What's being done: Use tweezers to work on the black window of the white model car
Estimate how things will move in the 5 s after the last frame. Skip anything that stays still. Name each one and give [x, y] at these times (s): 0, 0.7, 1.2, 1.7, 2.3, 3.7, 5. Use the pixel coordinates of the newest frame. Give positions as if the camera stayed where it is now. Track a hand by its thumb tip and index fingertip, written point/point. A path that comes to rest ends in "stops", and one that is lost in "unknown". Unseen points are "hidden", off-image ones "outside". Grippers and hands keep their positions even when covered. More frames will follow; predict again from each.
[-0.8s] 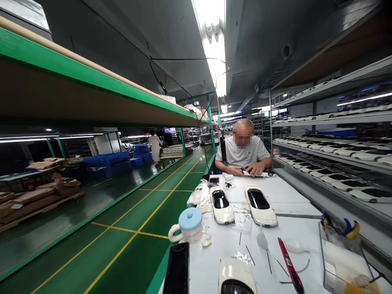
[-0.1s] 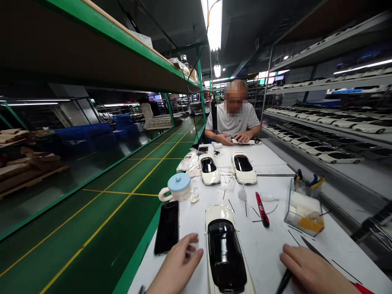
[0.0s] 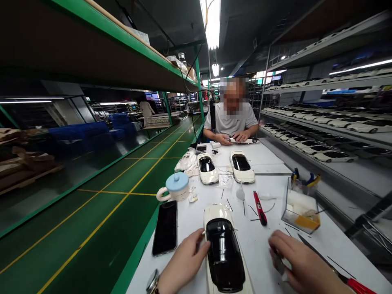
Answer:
white model car with black windows: [225, 253] [225, 253] [225, 253] [224, 253] [226, 248] [227, 233] [223, 231]
metal tweezers: [279, 261] [258, 246] [259, 250] [261, 246] [260, 237] [265, 238] [291, 236]
left hand: [207, 239]/[206, 232] [212, 224]/[214, 226] [211, 230]/[215, 229] [208, 226]/[212, 230] [208, 235]/[210, 222] [203, 217]/[202, 213] [232, 228]/[224, 197]
right hand: [278, 252]/[268, 248] [245, 230]/[243, 233] [246, 237]/[242, 232] [247, 234]/[246, 238] [246, 234]/[250, 233] [257, 225]/[261, 226] [279, 224]/[277, 218]

